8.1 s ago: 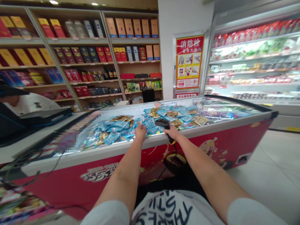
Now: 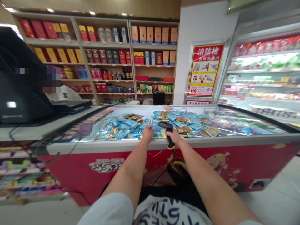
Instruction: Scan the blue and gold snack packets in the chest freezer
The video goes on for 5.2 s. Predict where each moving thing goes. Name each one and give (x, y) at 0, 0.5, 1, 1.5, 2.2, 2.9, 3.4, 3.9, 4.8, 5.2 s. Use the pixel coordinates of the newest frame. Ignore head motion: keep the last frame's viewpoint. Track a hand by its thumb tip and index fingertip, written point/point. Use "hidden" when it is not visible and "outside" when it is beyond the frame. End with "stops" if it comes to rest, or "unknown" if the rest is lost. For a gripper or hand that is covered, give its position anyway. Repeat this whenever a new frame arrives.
black and yellow barcode scanner: (168, 128) (169, 127) (170, 126) (187, 125) (193, 124) (188, 124) (172, 125) (172, 126) (168, 126) (169, 127)
blue snack packet: (150, 122) (132, 124) hidden hidden hidden hidden hidden hidden hidden hidden
gold snack packet: hidden hidden hidden hidden (183, 129) (169, 129) (162, 130) (162, 130) hidden hidden
left hand: (154, 128)/(152, 126) (139, 125)/(136, 123) (150, 131)/(151, 130) (149, 130)/(149, 130) (185, 134)/(185, 128) (165, 130)/(166, 126) (158, 130)/(153, 126) (157, 132)/(150, 128) (150, 126)/(149, 126) (150, 127)/(148, 128)
right hand: (166, 133)/(166, 135) (166, 133)/(167, 135) (167, 132)/(168, 134) (183, 129)/(184, 131) (189, 126)/(190, 129) (184, 127)/(185, 130) (169, 131)/(170, 133) (169, 132)/(170, 135) (166, 133)/(167, 136) (166, 133)/(167, 136)

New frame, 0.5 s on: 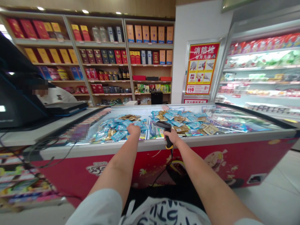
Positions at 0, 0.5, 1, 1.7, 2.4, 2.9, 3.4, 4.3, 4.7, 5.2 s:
black and yellow barcode scanner: (166, 127) (168, 126) (185, 124) (190, 123) (186, 123) (170, 125) (170, 126) (166, 127) stops
gold snack packet: hidden hidden hidden (181, 129) (167, 129) (160, 131) (160, 131) hidden hidden hidden
left hand: (137, 126)/(134, 124) (148, 132)/(149, 131) (147, 131)/(147, 130) (183, 134)/(183, 127) (163, 130)/(164, 126) (156, 131)/(151, 126) (155, 133)/(148, 128) (148, 127)/(147, 126) stops
right hand: (164, 133)/(165, 136) (165, 132)/(166, 135) (181, 128)/(182, 131) (187, 126)/(188, 128) (182, 127)/(183, 130) (167, 131)/(168, 134) (167, 132)/(168, 135) (163, 133)/(165, 136) stops

